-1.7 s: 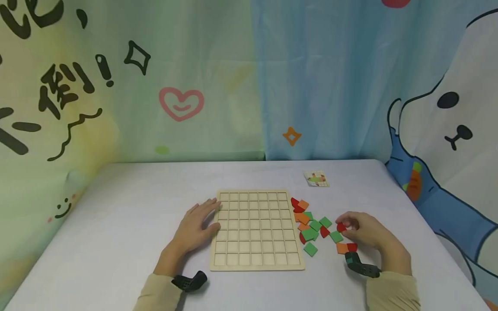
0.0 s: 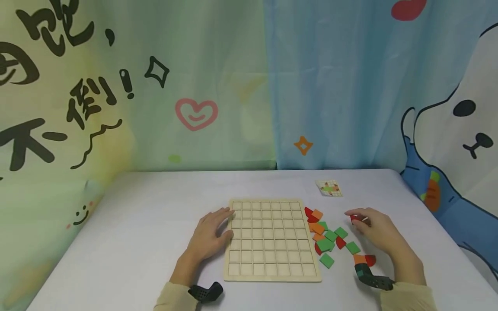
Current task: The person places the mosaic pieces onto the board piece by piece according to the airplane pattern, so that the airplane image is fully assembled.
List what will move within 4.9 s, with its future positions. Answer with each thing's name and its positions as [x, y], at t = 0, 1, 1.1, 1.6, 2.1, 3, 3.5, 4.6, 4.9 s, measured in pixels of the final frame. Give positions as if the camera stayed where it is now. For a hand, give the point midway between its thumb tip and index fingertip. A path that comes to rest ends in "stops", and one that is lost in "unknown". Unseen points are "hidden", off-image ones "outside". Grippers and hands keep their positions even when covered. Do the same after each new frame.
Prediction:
red quarter-circle tile: [355, 218] [339, 211] [340, 211] [326, 205] [314, 206] [302, 216] [299, 220] stops
right hand: [350, 218] [340, 209] [342, 207] [331, 204] [318, 205] [307, 214] [306, 219] [303, 220] [302, 221]

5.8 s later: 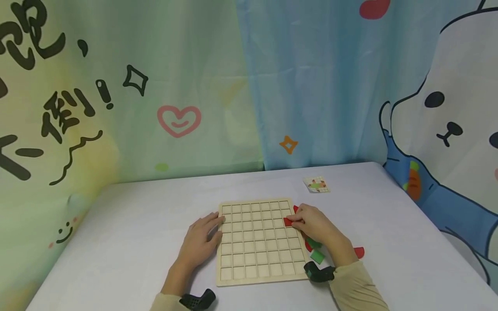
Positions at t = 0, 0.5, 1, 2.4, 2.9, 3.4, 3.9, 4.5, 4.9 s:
right hand: [295, 219] [294, 219] [309, 213] [314, 229] [313, 227] [326, 223] [318, 225] [311, 227] [311, 225]

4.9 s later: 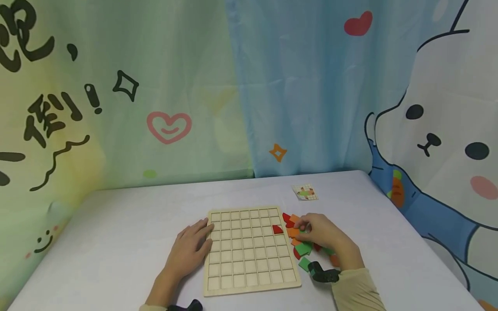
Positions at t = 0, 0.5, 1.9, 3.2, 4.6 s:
orange square tile: [293, 232] [289, 234] [281, 238] stops
right hand: [300, 232] [292, 231] [287, 237] [288, 235] [293, 217]

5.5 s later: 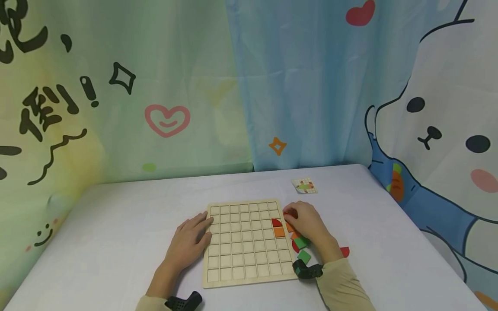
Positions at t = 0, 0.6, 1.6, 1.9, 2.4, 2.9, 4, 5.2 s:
red quarter-circle tile: [286, 213] [288, 213] [293, 218] [294, 220] [290, 229] [283, 239] [281, 243] [280, 243]
right hand: [289, 213] [289, 213] [295, 214] [299, 216] [295, 224] [289, 234] [288, 239] [288, 235]

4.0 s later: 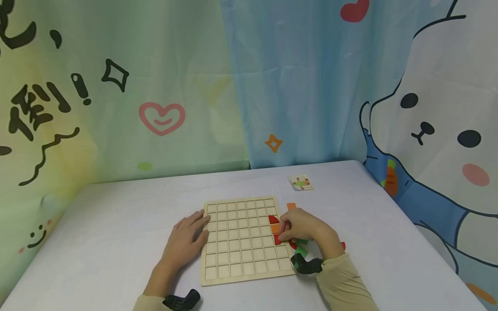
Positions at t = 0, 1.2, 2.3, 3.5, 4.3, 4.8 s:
right hand: [285, 235] [285, 231] [299, 235] [291, 221] stops

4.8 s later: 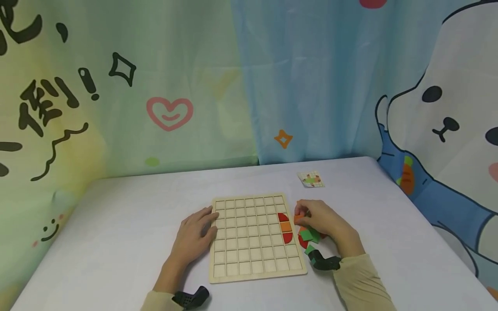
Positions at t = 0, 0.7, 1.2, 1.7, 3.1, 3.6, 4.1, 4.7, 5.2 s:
orange square tile: [299, 219] [293, 214] [287, 215] [283, 219] [276, 238] stops
right hand: [300, 217] [296, 212] [292, 214] [287, 218] [284, 236] stops

